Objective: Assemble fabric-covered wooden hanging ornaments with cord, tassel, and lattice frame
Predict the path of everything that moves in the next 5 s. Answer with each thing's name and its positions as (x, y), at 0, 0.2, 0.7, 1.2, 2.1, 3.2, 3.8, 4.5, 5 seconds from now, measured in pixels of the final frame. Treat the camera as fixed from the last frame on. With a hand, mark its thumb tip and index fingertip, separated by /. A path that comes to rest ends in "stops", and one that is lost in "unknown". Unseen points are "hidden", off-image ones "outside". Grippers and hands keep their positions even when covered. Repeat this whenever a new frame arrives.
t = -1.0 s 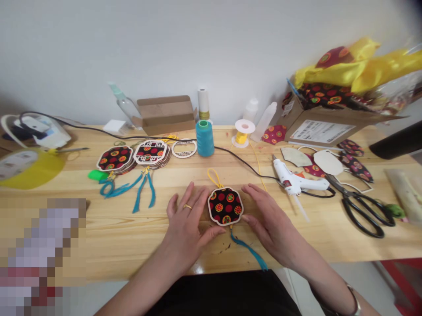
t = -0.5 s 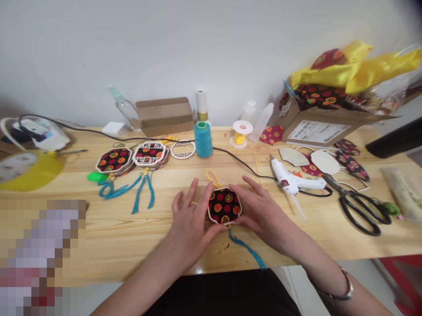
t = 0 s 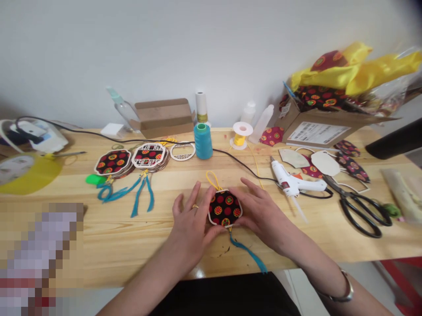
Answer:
black patterned ornament with yellow loop and teal tassel: (225, 208) (224, 208) (224, 208) (223, 209) (225, 209) (222, 209) (222, 210) (224, 208) (220, 216)
left hand: (221, 220)/(215, 189) (222, 222)/(216, 190) (217, 220)/(213, 191) (219, 223)/(215, 190) (189, 205)/(186, 186) (180, 202)/(200, 209) (176, 204)/(194, 209) (184, 211)/(196, 207) (218, 220)/(222, 206)
right hand: (235, 218)/(227, 190) (235, 218)/(226, 191) (235, 219)/(226, 190) (235, 220)/(226, 190) (261, 194)/(251, 180) (219, 235)/(227, 184) (218, 224)/(225, 182) (221, 222)/(231, 179) (218, 232)/(228, 176)

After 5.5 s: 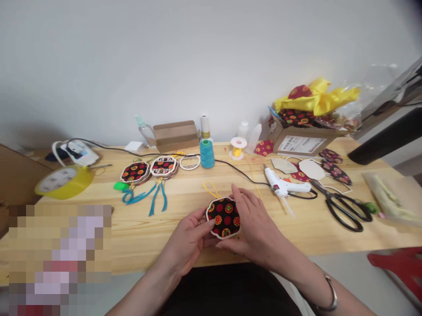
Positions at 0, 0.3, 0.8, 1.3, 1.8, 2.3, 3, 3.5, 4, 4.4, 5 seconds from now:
black patterned ornament with yellow loop and teal tassel: (224, 218) (227, 230) (233, 260) (229, 264) (226, 213) (221, 201) (218, 203) (174, 169) (161, 162) stops
left hand: (222, 219)/(223, 206) (224, 233)/(226, 215) (226, 266)/(228, 239) (223, 274)/(227, 243) (218, 213)/(221, 205) (212, 201)/(213, 204) (211, 203)/(210, 206) (170, 173)/(161, 177) (156, 163)/(150, 165) unknown
right hand: (220, 240)/(229, 187) (237, 212)/(232, 211) (242, 238)/(249, 249) (242, 239)/(245, 249) (234, 194)/(233, 208) (230, 183)/(232, 199) (227, 187)/(226, 202) stops

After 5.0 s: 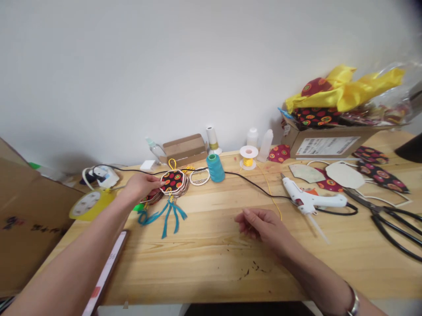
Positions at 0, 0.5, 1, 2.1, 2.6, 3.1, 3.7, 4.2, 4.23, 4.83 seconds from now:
scalloped octagonal wooden plate: (345, 175) (345, 175) (345, 175) (335, 168) (313, 175) (228, 217) (231, 230) stops
red patterned fabric piece: (330, 183) (330, 183) (330, 183) (330, 183) (330, 183) (330, 183) (330, 183) (330, 179) (330, 179) (407, 147)
left hand: (171, 185)/(163, 185) (168, 181)/(161, 187) (189, 205)/(192, 201) (227, 208)/(221, 195) unknown
right hand: (241, 208)/(236, 222) (241, 208)/(236, 222) (238, 229)/(247, 244) (332, 175)/(341, 160) (311, 189)/(316, 160) (233, 233)/(228, 204) (272, 232)/(263, 225) (331, 177)/(333, 177) (328, 178)/(330, 176) (415, 150)/(398, 146)

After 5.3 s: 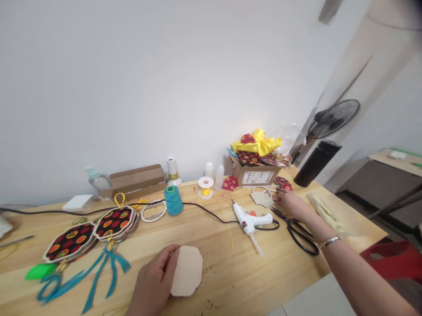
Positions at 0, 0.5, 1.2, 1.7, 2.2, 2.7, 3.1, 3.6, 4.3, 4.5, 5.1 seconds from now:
scalloped octagonal wooden plate: (187, 270) (185, 271) (186, 271) (186, 271) (185, 272) (184, 271) (185, 270) (183, 262) (200, 242) stops
white hot glue gun: (249, 221) (249, 221) (249, 221) (249, 221) (247, 220) (244, 206) (241, 204) stops
fan-shaped wooden lattice frame: hidden hidden hidden hidden hidden (249, 223) (249, 223) (244, 249) (194, 261) (190, 256) (187, 254)
fan-shaped wooden plate: (262, 199) (262, 199) (262, 199) (262, 199) (262, 199) (262, 199) (262, 199) (262, 199) (264, 200) (265, 200) (231, 216)
left hand: (177, 251)/(181, 250) (176, 251)/(180, 250) (177, 251)/(180, 250) (177, 252)/(180, 251) (177, 252)/(180, 250) (177, 252)/(180, 251) (177, 251)/(180, 251) (174, 249)/(176, 244) (189, 257)/(191, 240) (186, 255)/(187, 236) (178, 252)/(186, 236)

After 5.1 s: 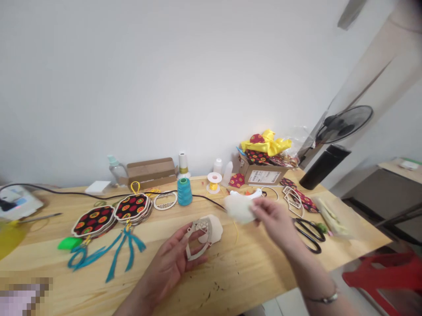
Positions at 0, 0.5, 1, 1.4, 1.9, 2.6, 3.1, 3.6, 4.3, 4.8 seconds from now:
fan-shaped wooden outline frame: (294, 203) (294, 203) (294, 203) (315, 184) (220, 227) (186, 227) (164, 226) stops
fan-shaped wooden lattice frame: (198, 239) (196, 254) (194, 252) (193, 244) (182, 233) (191, 223) (202, 225) (205, 214) (199, 219) (185, 213)
fan-shaped wooden plate: (240, 208) (199, 241) (197, 240) (194, 235) (180, 223) (191, 209) (201, 216) (205, 216) (217, 197) (206, 215)
left hand: (191, 235)/(196, 223) (196, 238)/(199, 227) (194, 238)/(198, 227) (191, 233)/(194, 223) (179, 225)/(179, 214) (191, 218)/(190, 200) (198, 220)/(199, 209) (200, 219)/(203, 213) (195, 218)/(192, 208) (195, 217)/(196, 211)
right hand: (253, 205)/(250, 208) (279, 195)/(278, 196) (297, 202)/(300, 199) (304, 188)/(300, 184) (230, 218)/(225, 223) (201, 210)/(197, 217) (207, 215)/(207, 215) (211, 214)/(209, 212) (223, 194)/(227, 203) (212, 206)/(217, 213)

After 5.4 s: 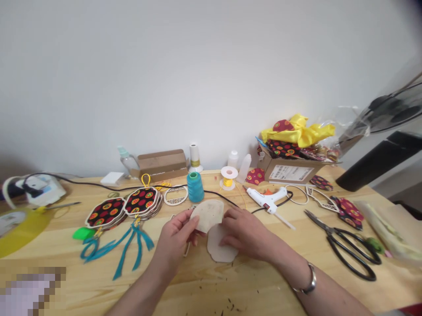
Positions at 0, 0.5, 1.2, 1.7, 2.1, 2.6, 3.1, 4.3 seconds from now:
red patterned fabric piece: (349, 211) (349, 211) (349, 211) (345, 208) (322, 203) (281, 194) (228, 214) (222, 212)
fan-shaped wooden plate: (208, 215) (210, 219) (202, 219) (196, 218) (194, 217) (194, 217) (187, 212) (201, 214)
red patterned fabric piece: (255, 176) (252, 177) (216, 219) (208, 222) (208, 220) (207, 221) (198, 214) (217, 217)
left hand: (203, 216)/(205, 214) (207, 218)/(209, 218) (210, 217)/(212, 221) (206, 217)/(206, 219) (204, 216)/(204, 219) (204, 216)/(205, 217) (196, 211)/(197, 207) (203, 213)/(203, 215)
right hand: (222, 238)/(222, 232) (252, 181)/(253, 175) (218, 260)/(205, 246) (345, 202)/(344, 208) unknown

